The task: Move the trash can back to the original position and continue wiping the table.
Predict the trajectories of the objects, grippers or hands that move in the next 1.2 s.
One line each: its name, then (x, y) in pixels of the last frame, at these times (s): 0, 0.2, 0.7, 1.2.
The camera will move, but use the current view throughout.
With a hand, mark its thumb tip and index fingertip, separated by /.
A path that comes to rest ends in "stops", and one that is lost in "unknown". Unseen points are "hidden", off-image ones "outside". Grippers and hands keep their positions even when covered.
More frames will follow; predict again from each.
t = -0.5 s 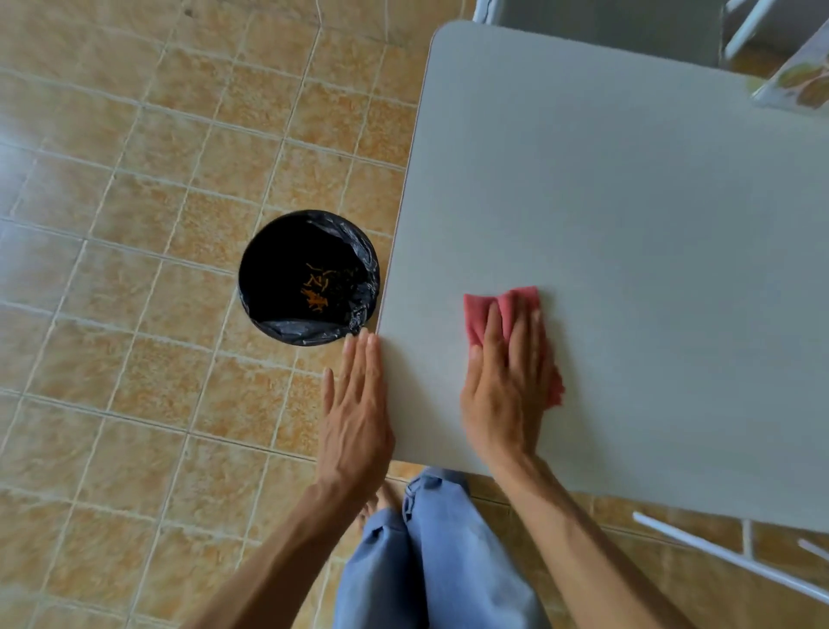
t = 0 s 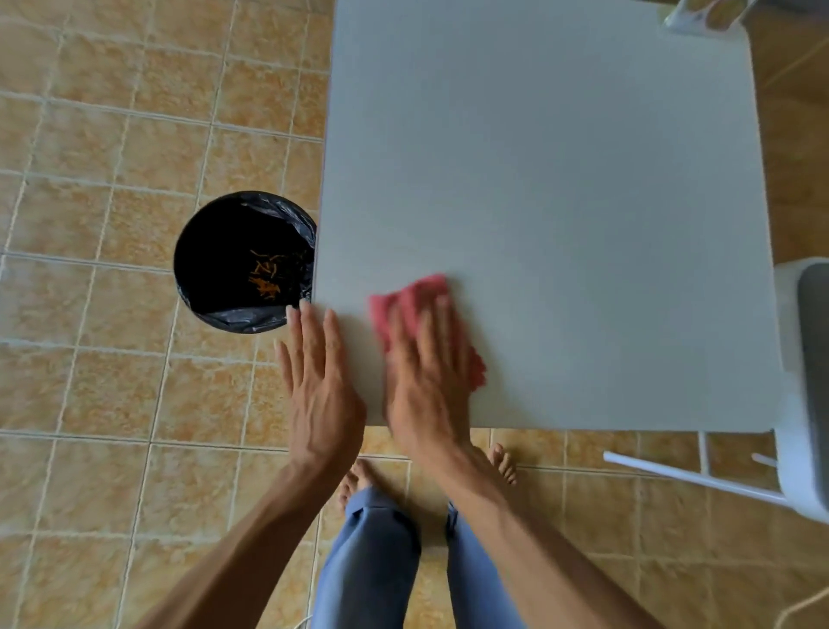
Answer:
pink cleaning cloth: (425, 331) (474, 324) (598, 336) (718, 353)
left hand: (333, 372)/(316, 312) (354, 369)/(339, 303) (510, 327)/(501, 282) (557, 334)/(543, 289)
right hand: (403, 357)/(410, 298) (457, 335)/(460, 286) (584, 340)/(609, 302) (699, 355)/(721, 323)

